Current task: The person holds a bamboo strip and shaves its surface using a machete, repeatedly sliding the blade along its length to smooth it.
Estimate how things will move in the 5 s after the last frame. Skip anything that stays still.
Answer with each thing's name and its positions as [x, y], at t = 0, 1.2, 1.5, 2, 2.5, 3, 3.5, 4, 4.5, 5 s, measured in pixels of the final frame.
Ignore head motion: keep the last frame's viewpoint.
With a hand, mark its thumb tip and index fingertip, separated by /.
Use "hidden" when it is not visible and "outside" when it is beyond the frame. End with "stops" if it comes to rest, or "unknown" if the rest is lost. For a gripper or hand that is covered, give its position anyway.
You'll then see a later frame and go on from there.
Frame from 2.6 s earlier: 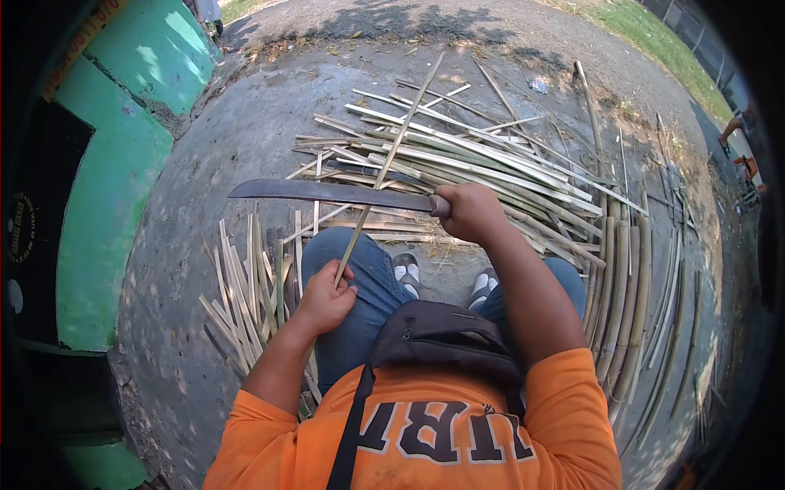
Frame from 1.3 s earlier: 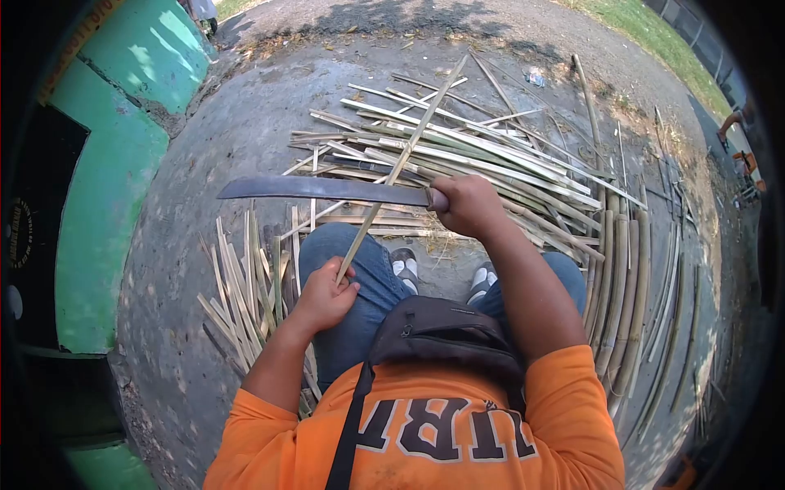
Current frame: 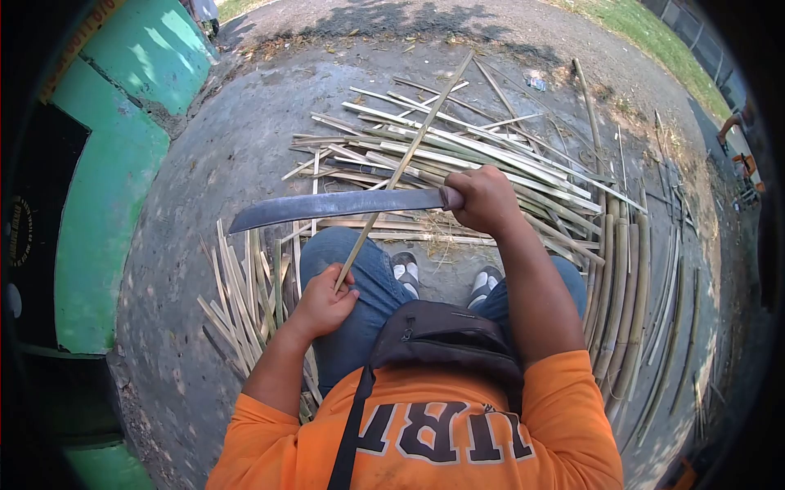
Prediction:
machete with wooden handle: [356, 202] [372, 174] [469, 66] [441, 93] [555, 61] [453, 51] [348, 187] [340, 220] [341, 212] [335, 224]
long bamboo strip: [394, 180] [401, 178] [419, 184] [410, 178] [392, 192] [378, 180] [402, 170] [405, 164] [399, 163] [395, 168]
left hand: [356, 293]/[350, 284] [356, 296]/[350, 286] [358, 298]/[352, 289] [358, 296]/[350, 290] [353, 282]/[356, 287] [361, 288]/[367, 272] [356, 270]/[344, 274] [372, 268]/[351, 268] stops
right hand: [458, 194]/[459, 188] [467, 181]/[468, 178] [512, 153]/[515, 153] [503, 161]/[505, 157] [523, 151]/[524, 150] [494, 154]/[505, 154] [451, 202]/[451, 191] [436, 220]/[441, 212] [436, 218]/[438, 211] [433, 228]/[432, 220]

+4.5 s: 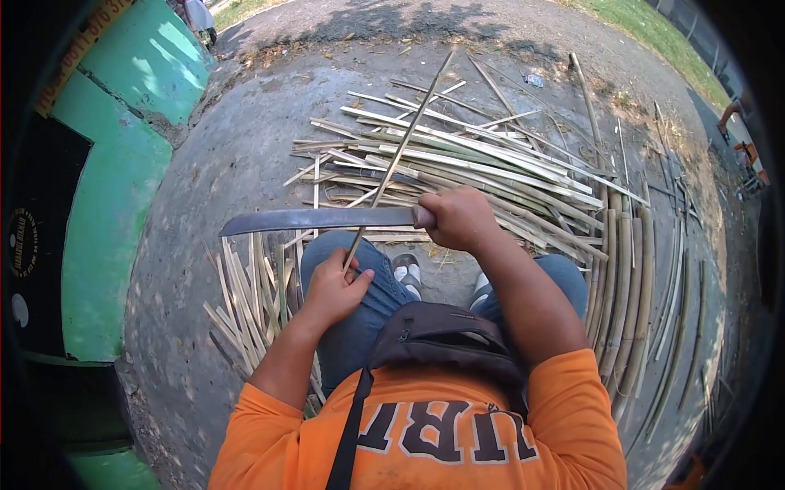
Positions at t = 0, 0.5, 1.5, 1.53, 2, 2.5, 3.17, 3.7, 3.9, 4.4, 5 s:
machete with wooden handle: [337, 217] [332, 229] [352, 172] [348, 183] [342, 210] [334, 213] [343, 207] [346, 215] [363, 174] [364, 158] [373, 148]
right hand: [430, 219]/[433, 213] [428, 229]/[428, 222] [442, 204]/[444, 198] [439, 209]/[441, 203] [437, 215]/[439, 211] [427, 220]/[430, 215] [437, 209]/[441, 206] [441, 216]/[440, 211] [452, 198]/[452, 194] [446, 191]/[451, 189] [451, 186]/[456, 181]

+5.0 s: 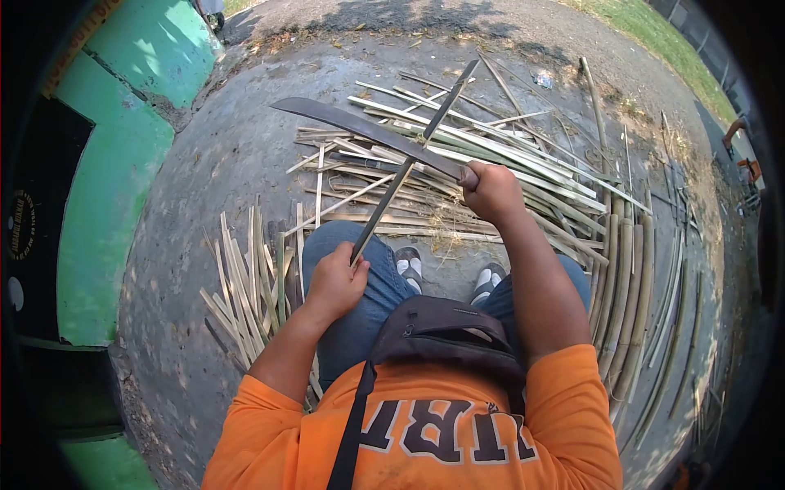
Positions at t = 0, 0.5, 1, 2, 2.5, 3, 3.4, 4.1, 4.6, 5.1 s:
machete with wooden handle: [385, 137] [359, 195] [349, 233] [406, 110] [385, 134] [351, 216] [420, 99] [426, 87] [411, 109] [358, 206]
right hand: [462, 181]/[467, 176] [457, 204]/[459, 198] [445, 217]/[444, 211] [480, 172]/[484, 168] [469, 177]/[474, 176] [450, 206]/[451, 199] [485, 163]/[490, 163] [494, 160]/[497, 156] [486, 166]/[490, 165] [458, 197]/[459, 190]

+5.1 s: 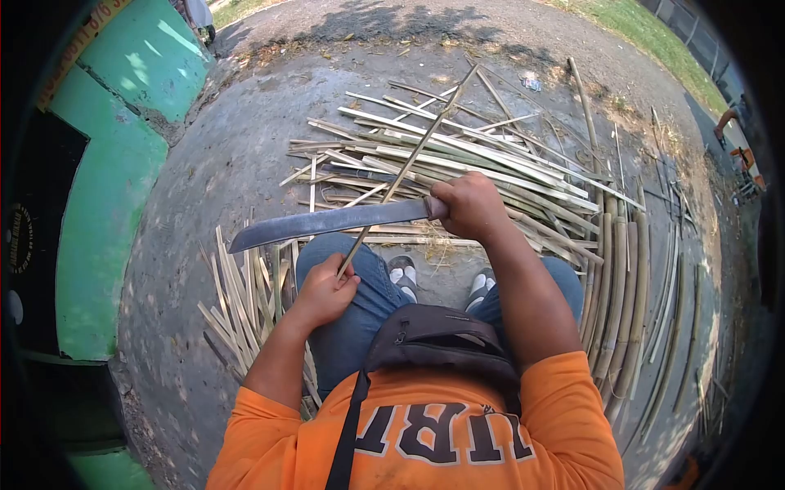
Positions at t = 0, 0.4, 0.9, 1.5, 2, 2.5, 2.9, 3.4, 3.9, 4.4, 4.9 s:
machete with wooden handle: [348, 218] [431, 103] [363, 181] [355, 213] [439, 86] [364, 167] [354, 192] [352, 189] [369, 157] [363, 172] [365, 173]
right hand: [447, 205]/[447, 199] [484, 167]/[485, 167] [457, 187]/[462, 186] [450, 202]/[452, 198] [496, 162]/[498, 158] [463, 195]/[462, 189] [448, 215]/[449, 209] [448, 211]/[447, 208] [455, 189]/[459, 189] [451, 189]/[457, 188] [457, 191]/[461, 185]

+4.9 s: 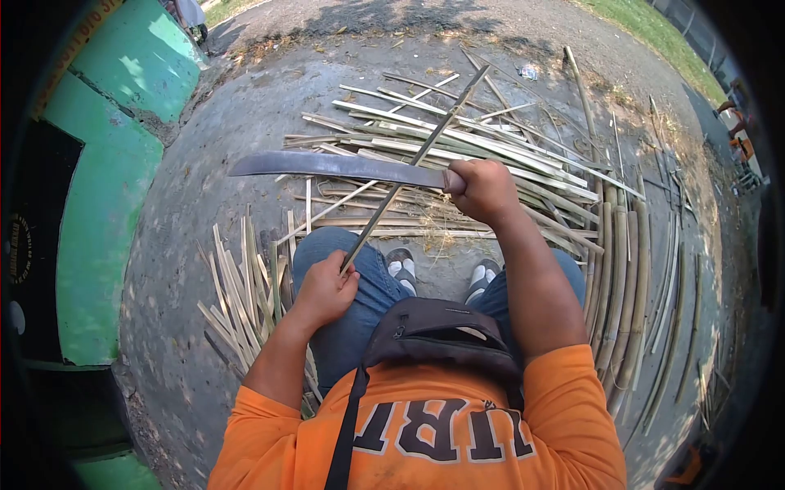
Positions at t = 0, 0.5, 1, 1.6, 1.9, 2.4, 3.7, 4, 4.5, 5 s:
machete with wooden handle: [358, 167] [428, 77] [403, 117] [419, 97] [452, 64] [441, 92] [381, 134] [457, 78] [373, 162] [387, 141]
right hand: [453, 182]/[457, 176] [491, 150]/[496, 149] [483, 162]/[487, 166] [486, 159]/[488, 165] [495, 151]/[497, 148] [499, 152]/[498, 154] [470, 166]/[474, 165] [491, 151]/[493, 146] [463, 191]/[464, 188] [470, 174]/[470, 172]

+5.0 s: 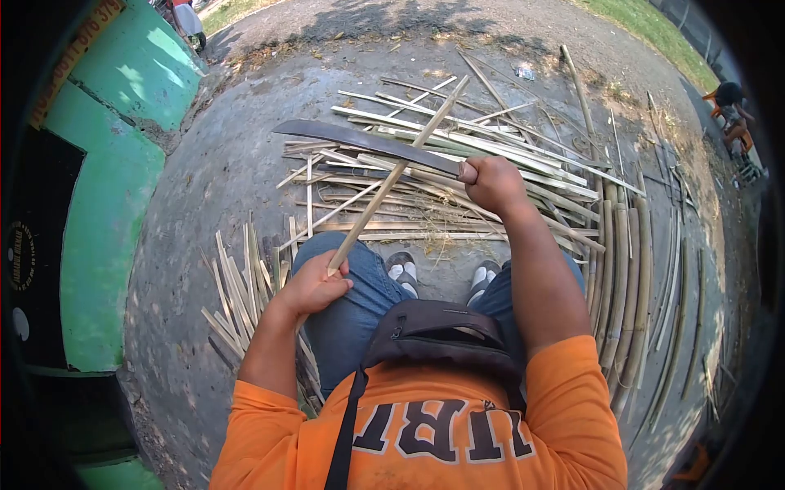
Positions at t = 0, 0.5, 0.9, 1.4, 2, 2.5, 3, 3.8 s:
machete with wooden handle: [384, 146] [364, 175] [396, 131] [404, 116] [420, 111] [390, 142] [368, 174] [432, 94]
right hand: [467, 176]/[467, 174] [456, 191]/[456, 190] [472, 175]/[470, 174] [471, 166]/[474, 168] [483, 160]/[481, 163] [472, 177]/[471, 176] [459, 187]/[462, 185] [491, 154]/[493, 153]

